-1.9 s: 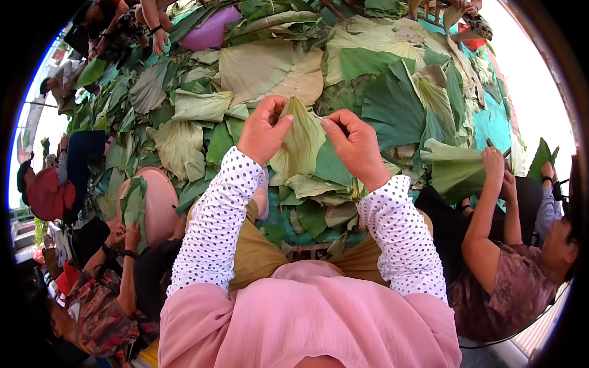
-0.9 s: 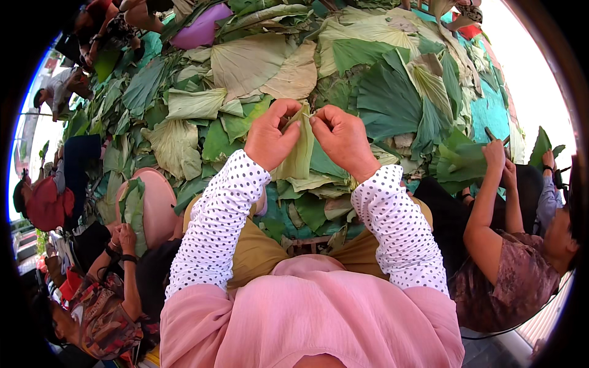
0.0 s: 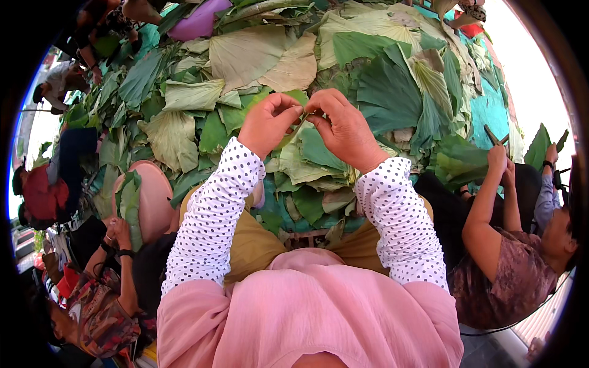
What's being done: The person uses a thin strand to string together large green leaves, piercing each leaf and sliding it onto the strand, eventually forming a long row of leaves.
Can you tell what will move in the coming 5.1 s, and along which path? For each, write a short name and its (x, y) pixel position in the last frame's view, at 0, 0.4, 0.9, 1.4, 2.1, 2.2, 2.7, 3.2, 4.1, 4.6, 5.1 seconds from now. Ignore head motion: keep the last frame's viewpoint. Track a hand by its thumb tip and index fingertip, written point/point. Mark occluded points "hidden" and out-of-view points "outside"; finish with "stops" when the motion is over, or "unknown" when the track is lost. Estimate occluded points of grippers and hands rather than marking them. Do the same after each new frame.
thin strand with needle: (305, 114) (304, 117) (310, 121) (311, 119) (315, 107) (312, 103) (361, 91) (378, 104) (320, 111) (311, 112) hidden
green lotus leaf piece with pale underside: (294, 132) (304, 127) (316, 155) stops
yellow-green lotus leaf piece: (241, 112) (240, 112) (240, 112) (239, 111) (258, 60) (255, 52) (300, 108) (306, 88) (289, 112) (305, 146) (313, 149)
left hand: (298, 105)/(300, 104) (278, 89)/(280, 89) (291, 96)/(293, 94) (229, 131)/(226, 127) (235, 86)/(235, 81) (254, 89)/(255, 84) (310, 110)/(307, 101) (292, 141)/(285, 122) (280, 73)/(276, 81) (306, 84)/(300, 97) (303, 85)/(310, 91)
right hand: (315, 115)/(314, 103) (344, 150)/(336, 147) (316, 112)/(308, 113) (320, 119)/(314, 123) (324, 108)/(314, 112) (322, 101)/(309, 98) (367, 87)/(355, 92) (387, 89)/(376, 91) (328, 113)/(328, 117) (319, 112)/(325, 116) (324, 108)/(328, 111)

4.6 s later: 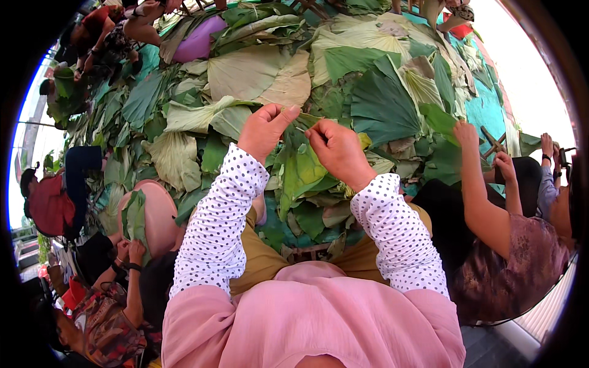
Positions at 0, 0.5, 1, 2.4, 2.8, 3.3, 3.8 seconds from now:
thin strand with needle: (303, 131) hidden hidden (304, 135) (289, 142) (289, 133) hidden
dark green lotus leaf piece with pale underside: (232, 121) (232, 121) (232, 121) (232, 121) (222, 116) (262, 107) (302, 144)
left hand: (296, 104)/(291, 117) (293, 106)/(300, 111) (302, 121)/(301, 120) (263, 159)/(264, 151) (256, 147)/(249, 143) (240, 102)/(232, 95) (268, 102)/(270, 103)
right hand: (310, 130)/(317, 134) (315, 126)/(319, 129) (318, 132)/(311, 117) (315, 142)/(307, 139) (300, 148)/(294, 144) (303, 137)/(301, 137) (303, 126)/(306, 126)

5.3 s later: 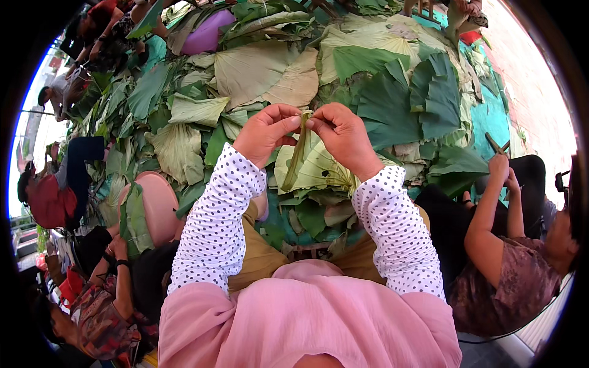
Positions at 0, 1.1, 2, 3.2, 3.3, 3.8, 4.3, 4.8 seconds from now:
thin strand with needle: hidden (303, 137) (306, 133) (302, 125) (301, 123) (313, 119) (323, 107) (313, 107)
dark green lotus leaf piece with pale underside: (297, 152) (312, 147) (315, 157) (315, 157) (315, 157) (315, 157) (315, 157) hidden
folded pale green lotus leaf pieces: (236, 122) (236, 122) (236, 122) (264, 127) (276, 144) (292, 148) (293, 144) (302, 157)
left hand: (292, 114)/(298, 111) (274, 104)/(277, 105) (235, 140)/(238, 143) (217, 82)/(223, 82) (243, 89)/(250, 92) (278, 89)/(294, 99) (262, 101)/(270, 84) (290, 114)/(290, 102)
right hand: (311, 120)/(316, 117) (354, 177)/(345, 173) (316, 135)/(312, 139) (306, 128)/(308, 130) (302, 127)/(304, 122) (303, 126)/(310, 113) (317, 116)/(325, 108) (313, 114)/(317, 109)

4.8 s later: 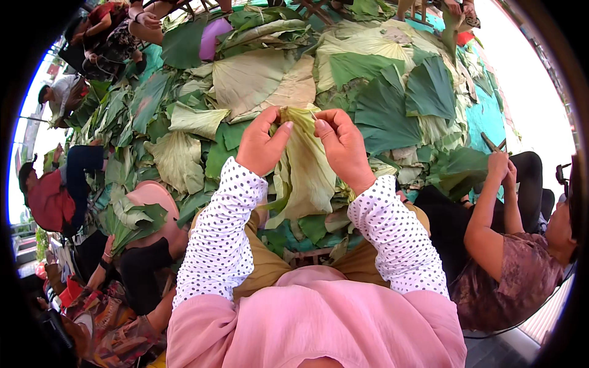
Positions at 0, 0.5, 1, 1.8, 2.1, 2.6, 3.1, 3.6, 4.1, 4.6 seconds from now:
thin strand with needle: (314, 117) hidden hidden (300, 142) (306, 137) (310, 139) (304, 138) (306, 141) (303, 143) (297, 145)
folded pale green lotus leaf pieces: (304, 166) (309, 162) (303, 176) (271, 167) (286, 177) (304, 161) (296, 163) (303, 164) (301, 171) (288, 165)
left hand: (293, 124)/(292, 112) (298, 131)/(301, 115) (293, 133)/(299, 123) (272, 120)/(269, 115) (288, 128)/(287, 125) (289, 132)/(286, 93) (288, 125)/(295, 108) (287, 125)/(294, 111) (285, 113)/(289, 113) (293, 118)/(292, 123)
right hand: (315, 124)/(318, 119) (313, 128)/(315, 125) (314, 135)/(313, 118) (350, 183)/(344, 178) (317, 147)/(314, 145) (317, 134)/(313, 140) (315, 142)/(319, 144) (315, 144)/(320, 146) (311, 145)/(305, 151) (305, 146)/(299, 153)

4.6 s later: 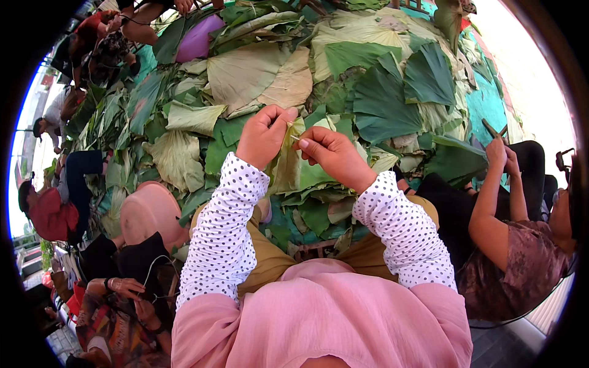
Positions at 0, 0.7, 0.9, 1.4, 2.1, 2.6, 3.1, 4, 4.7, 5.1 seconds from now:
thin strand with needle: (295, 138) (304, 128) (307, 125) (304, 139) hidden hidden hidden (308, 141) (303, 151) (301, 151)
folded pale green lotus leaf pieces: (288, 158) (292, 147) (294, 155) (283, 161) (307, 147) (307, 152) (306, 136) (308, 156) stops
left hand: (290, 110)/(290, 116) (299, 122)/(299, 122) (296, 116)/(295, 117) (288, 115)/(285, 117) (289, 129)/(295, 96) (292, 123)/(291, 95) (301, 122)/(297, 113) (295, 123)/(295, 122) (227, 155)/(221, 156) (224, 150)/(215, 147)
right hand: (304, 139)/(298, 145) (315, 131)/(316, 114) (321, 133)/(317, 120) (337, 160)/(334, 158) (315, 133)/(313, 137) (316, 130)/(313, 135) (315, 125)/(311, 131) (329, 151)/(328, 149) (312, 152)/(309, 151) (307, 152)/(304, 152)

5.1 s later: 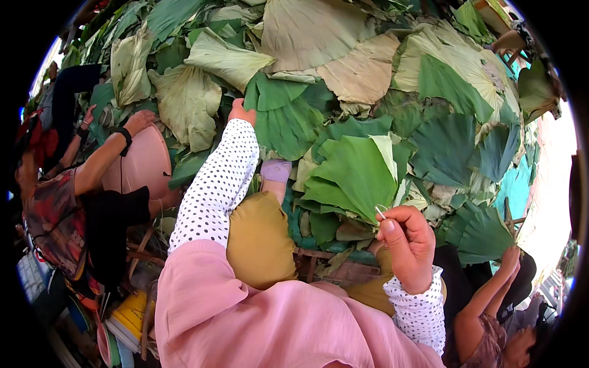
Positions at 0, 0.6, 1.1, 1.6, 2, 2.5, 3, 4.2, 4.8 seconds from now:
thin strand with needle: (380, 213) (385, 195) (415, 192) (420, 177) (413, 182) (416, 176) hidden (401, 200) (409, 196)
large green lotus leaf piece with pale underside: (274, 93) (373, 239) (380, 217) (400, 220) (407, 172) (401, 192) (367, 201) (365, 175) (357, 167)
left hand: (253, 110)/(243, 101) (334, 214)/(365, 166) (381, 151)/(385, 123) (397, 176)/(406, 159) (384, 143)/(378, 121) (402, 185)/(402, 172) (400, 186)/(405, 175) (411, 168)/(407, 168) (227, 77)/(231, 76)
right hand: (387, 221)/(384, 216) (393, 205)/(393, 202) (410, 209)/(411, 207) (423, 188)/(417, 186) (416, 192)/(412, 191) (420, 186)/(414, 184) (413, 188)/(407, 187) (393, 213)/(392, 202) (419, 205)/(410, 204)

